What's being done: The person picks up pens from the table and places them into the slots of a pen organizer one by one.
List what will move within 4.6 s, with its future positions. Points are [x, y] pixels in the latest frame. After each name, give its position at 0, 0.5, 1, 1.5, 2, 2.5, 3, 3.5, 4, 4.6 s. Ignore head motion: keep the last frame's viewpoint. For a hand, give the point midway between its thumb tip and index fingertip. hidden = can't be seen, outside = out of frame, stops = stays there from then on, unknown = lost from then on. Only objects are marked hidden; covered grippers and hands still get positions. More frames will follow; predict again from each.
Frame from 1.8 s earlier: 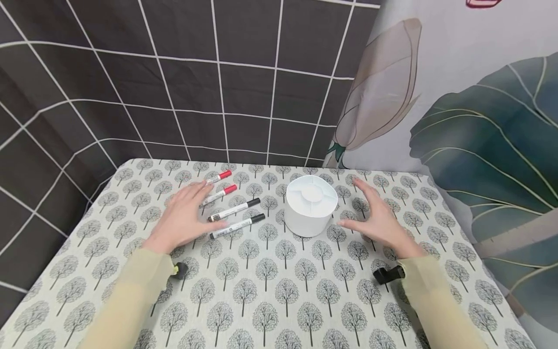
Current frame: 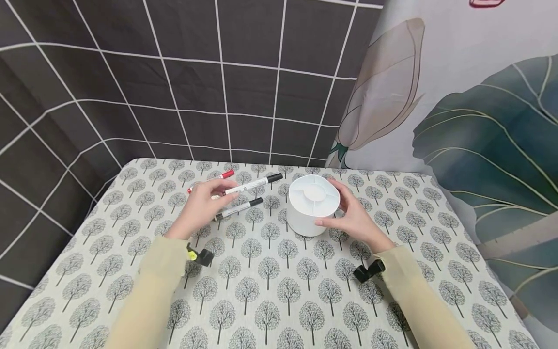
white marker with black cap: [252, 184] [269, 165] [276, 170] [292, 181] [293, 185] stops
white marker with black cap: [238, 208] [238, 208] [238, 208] [238, 208] [238, 208] [238, 208] [238, 208] [237, 209] [236, 206] [241, 195]
left hand: [240, 192] [257, 160] [269, 159] [286, 167] [263, 173] [242, 190] [234, 211] [228, 216] [229, 212] [233, 189]

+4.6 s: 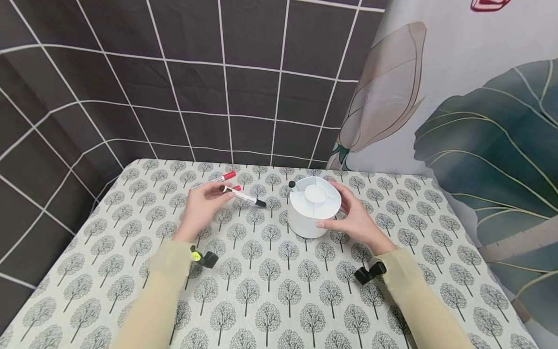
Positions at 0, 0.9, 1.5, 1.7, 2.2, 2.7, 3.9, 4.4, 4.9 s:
white marker with black cap: [243, 196] [274, 156] [295, 171] [297, 175] [316, 177] stops
white marker with red cap: [235, 189] [235, 189] [235, 189] [235, 189] [235, 189] [235, 189] [215, 198] [217, 194] [221, 181]
left hand: [234, 190] [266, 142] [293, 160] [297, 164] [277, 163] [234, 173] [205, 207] [206, 198] [208, 178]

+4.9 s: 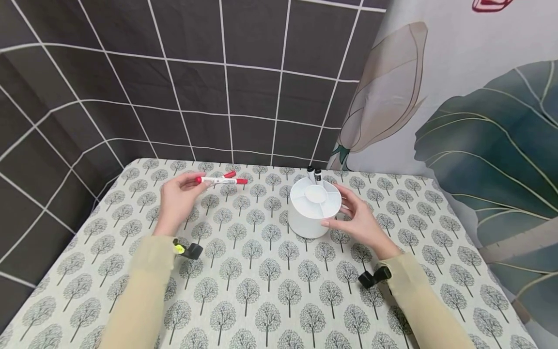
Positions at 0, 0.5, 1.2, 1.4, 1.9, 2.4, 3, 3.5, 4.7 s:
white marker with red cap: [221, 180] [233, 173] [285, 162] [296, 168] [298, 182] stops
white marker with red cap: [228, 175] [228, 175] [228, 175] [228, 175] [228, 175] [228, 175] [228, 175] [228, 175] [213, 179]
left hand: [209, 178] [220, 164] [275, 148] [290, 153] [301, 163] [264, 156] [212, 160] [200, 176] [200, 187]

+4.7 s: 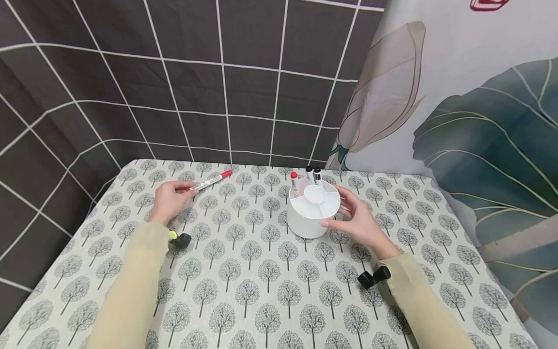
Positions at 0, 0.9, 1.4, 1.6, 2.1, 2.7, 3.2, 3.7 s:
white marker with red cap: [210, 181] [209, 175] [218, 170] [227, 167] [252, 169] [278, 178] [289, 186] [293, 189]
left hand: [198, 188] [199, 168] [206, 160] [212, 159] [233, 163] [262, 168] [287, 177] [292, 184]

